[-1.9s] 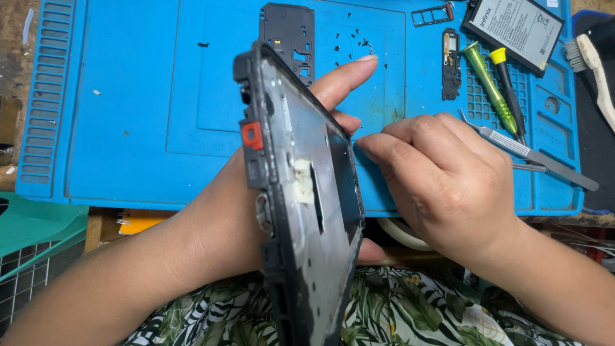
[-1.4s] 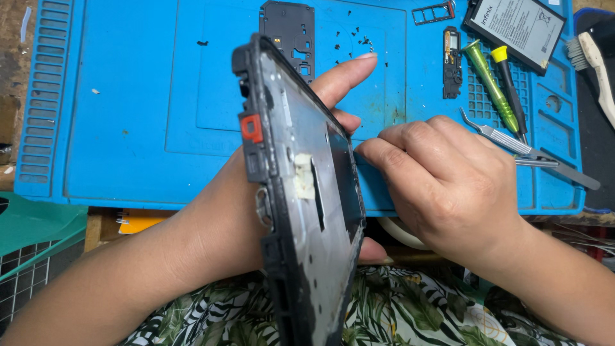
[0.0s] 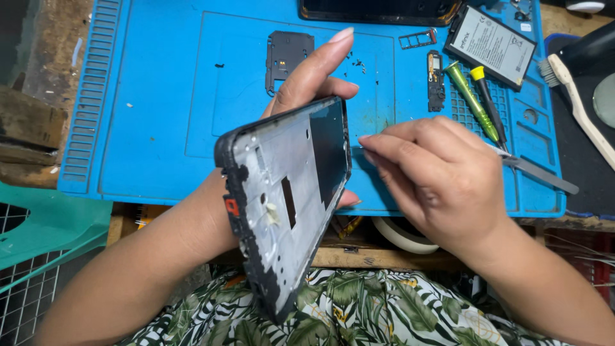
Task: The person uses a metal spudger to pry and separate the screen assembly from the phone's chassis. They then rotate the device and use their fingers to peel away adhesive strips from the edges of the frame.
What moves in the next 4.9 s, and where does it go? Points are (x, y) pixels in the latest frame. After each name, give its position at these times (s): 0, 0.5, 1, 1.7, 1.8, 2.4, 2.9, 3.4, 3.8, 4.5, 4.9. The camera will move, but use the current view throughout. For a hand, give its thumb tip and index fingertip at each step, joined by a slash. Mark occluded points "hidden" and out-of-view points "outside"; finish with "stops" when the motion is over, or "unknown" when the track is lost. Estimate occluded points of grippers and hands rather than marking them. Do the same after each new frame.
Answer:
black phone chassis frame: (288, 192) (294, 186) (295, 183) (300, 194) (300, 193) (310, 198) (296, 209) stops
flat metal spudger blade: (357, 146) (496, 169) (496, 167) (483, 158) (485, 158) (486, 160) (413, 155) (495, 146) (492, 149) stops
left hand: (361, 207)/(336, 58) (362, 206)/(340, 51) (362, 196)/(333, 58) (355, 190)/(333, 61) (353, 189)/(332, 63) (349, 199)/(329, 66) (353, 187)/(344, 99) stops
right hand: (373, 155)/(369, 141) (369, 162)/(363, 147) (375, 167)/(358, 149) (367, 153)/(354, 137) (367, 155)/(355, 138) (368, 158)/(354, 141) (370, 139)/(371, 126) (366, 139)/(367, 128) stops

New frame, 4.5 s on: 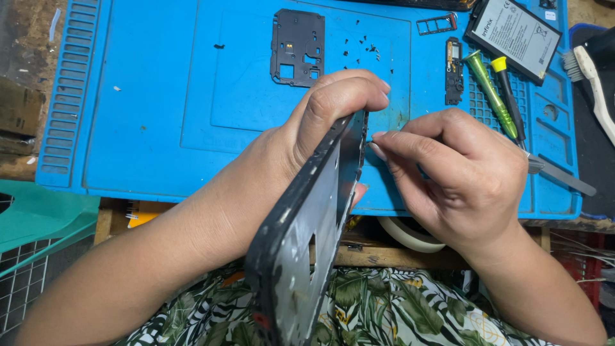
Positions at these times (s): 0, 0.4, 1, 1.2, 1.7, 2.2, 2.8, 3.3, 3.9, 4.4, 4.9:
black phone chassis frame: (306, 226) (307, 226) (313, 223) (313, 221) (320, 223) (321, 222) (328, 221) (333, 219) (336, 222) stops
flat metal spudger blade: (533, 167) (535, 169) (532, 169) (531, 170) (530, 170) (533, 168) (532, 177) (533, 189) (528, 186) stops
left hand: (370, 202)/(372, 104) (372, 201)/(368, 103) (365, 202)/(379, 90) (363, 201)/(375, 91) (357, 199)/(376, 90) (358, 197)/(377, 87) (360, 199)/(380, 89) (356, 194)/(376, 91) (358, 185)/(377, 89) (358, 167)/(379, 90) (361, 173)/(384, 88)
right hand: (382, 147)/(386, 136) (384, 148)/(386, 137) (381, 147)/(385, 136) (381, 148)/(384, 137) (379, 148)/(383, 138) (384, 155)/(382, 142) (396, 162)/(382, 145) (398, 174)/(375, 155) (395, 171)/(377, 152) (396, 171)/(378, 154) (395, 175)/(376, 158)

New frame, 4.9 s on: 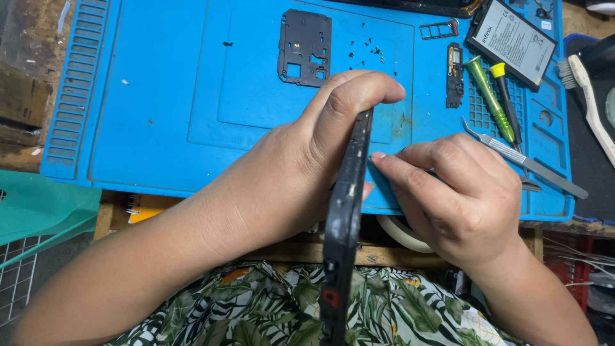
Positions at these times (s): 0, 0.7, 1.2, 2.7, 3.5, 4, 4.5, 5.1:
black phone chassis frame: (344, 221) (349, 222) (365, 225) (372, 225) (373, 225) (374, 227) (376, 227) (369, 228)
left hand: (365, 170)/(392, 85) (363, 164)/(390, 90) (371, 193)/(399, 89) (368, 189)/(408, 80) stops
right hand: (397, 173)/(379, 156) (394, 170)/(380, 151) (395, 167)/(384, 152) (392, 155)/(392, 140) (394, 161)/(390, 144) (395, 166)/(388, 147) stops

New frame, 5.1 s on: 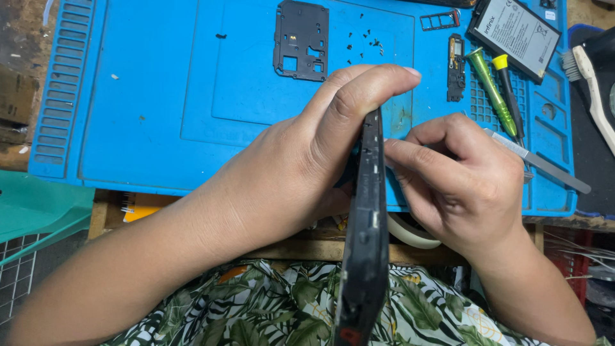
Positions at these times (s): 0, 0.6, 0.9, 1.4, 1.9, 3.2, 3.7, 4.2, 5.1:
black phone chassis frame: (367, 228) (366, 228) (367, 228) (364, 228) (362, 228) (355, 222) (354, 224) (365, 225) (365, 225)
flat metal spudger blade: (528, 175) (527, 176) (529, 177) (528, 179) (530, 180) (531, 191) (524, 198) stops
left hand: (367, 191)/(405, 78) (364, 189)/(406, 80) (362, 190)/(404, 81) (363, 191)/(405, 81) (362, 186)/(406, 82) (363, 190)/(391, 77) (367, 186)/(400, 66) (369, 196)/(398, 76) (373, 192)/(404, 76)
right hand: (394, 165)/(386, 145) (392, 167)/(385, 148) (393, 169)/(385, 149) (392, 165)/(386, 147) (389, 160)/(386, 144) (396, 174)/(378, 150) (393, 167)/(383, 149) (392, 179)/(382, 155) (394, 178)/(382, 156)

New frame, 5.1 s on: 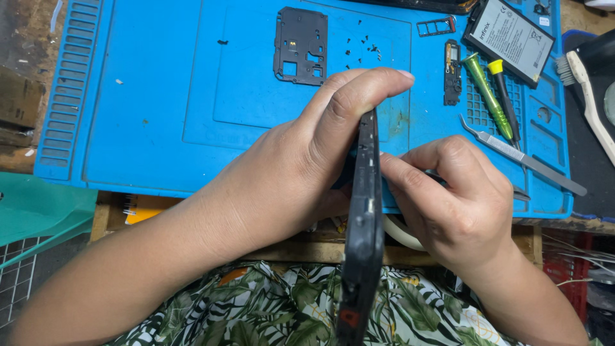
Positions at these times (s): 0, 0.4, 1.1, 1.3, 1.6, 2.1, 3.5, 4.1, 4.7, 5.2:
black phone chassis frame: (364, 226) (363, 226) (364, 227) (362, 227) (357, 227) (354, 229) (350, 231) (338, 233) (348, 240) (343, 222)
flat metal spudger blade: (519, 194) (519, 195) (519, 194) (520, 194) (518, 196) (521, 193) (524, 187) (524, 184) (462, 183) (493, 243)
left hand: (373, 193)/(402, 79) (368, 190)/(401, 80) (369, 188)/(405, 80) (367, 192)/(402, 82) (366, 190)/(404, 80) (359, 187)/(400, 86) (359, 186)/(403, 88) (353, 171)/(406, 89) (360, 191)/(410, 103) (374, 188)/(401, 86)
right hand: (393, 179)/(381, 158) (394, 177)/(382, 155) (391, 175)/(383, 154) (394, 179)/(382, 155) (395, 176)/(382, 155) (395, 178)/(381, 156) (399, 179)/(380, 158) (395, 182)/(376, 160) (408, 159)/(410, 144) (435, 163)/(455, 153)

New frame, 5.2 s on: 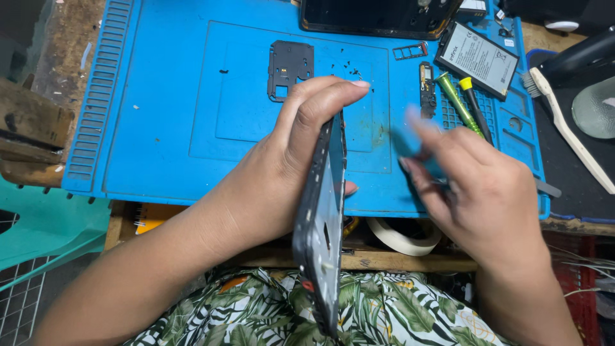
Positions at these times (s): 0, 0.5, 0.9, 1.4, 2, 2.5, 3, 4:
black phone chassis frame: (323, 211) (425, 173) (399, 165) (365, 182) (369, 179) (369, 177) (372, 180) (375, 179)
flat metal spudger blade: (461, 226) (498, 292) (462, 232) (445, 209) (400, 126) (382, 103) (524, 138) (522, 131)
left hand: (353, 183)/(358, 88) (357, 117)/(429, 54) (354, 116)/(409, 68) (385, 157)/(398, 52) (386, 142)/(389, 36) (379, 145)/(377, 32) (384, 148)/(384, 32) (386, 147)/(387, 31)
right hand: (411, 161)/(428, 150) (447, 247)/(438, 211) (388, 250)/(411, 231) (357, 260)/(375, 229) (408, 129)/(416, 97) (393, 111)/(388, 95) (396, 118)/(387, 98) (391, 123)/(384, 98)

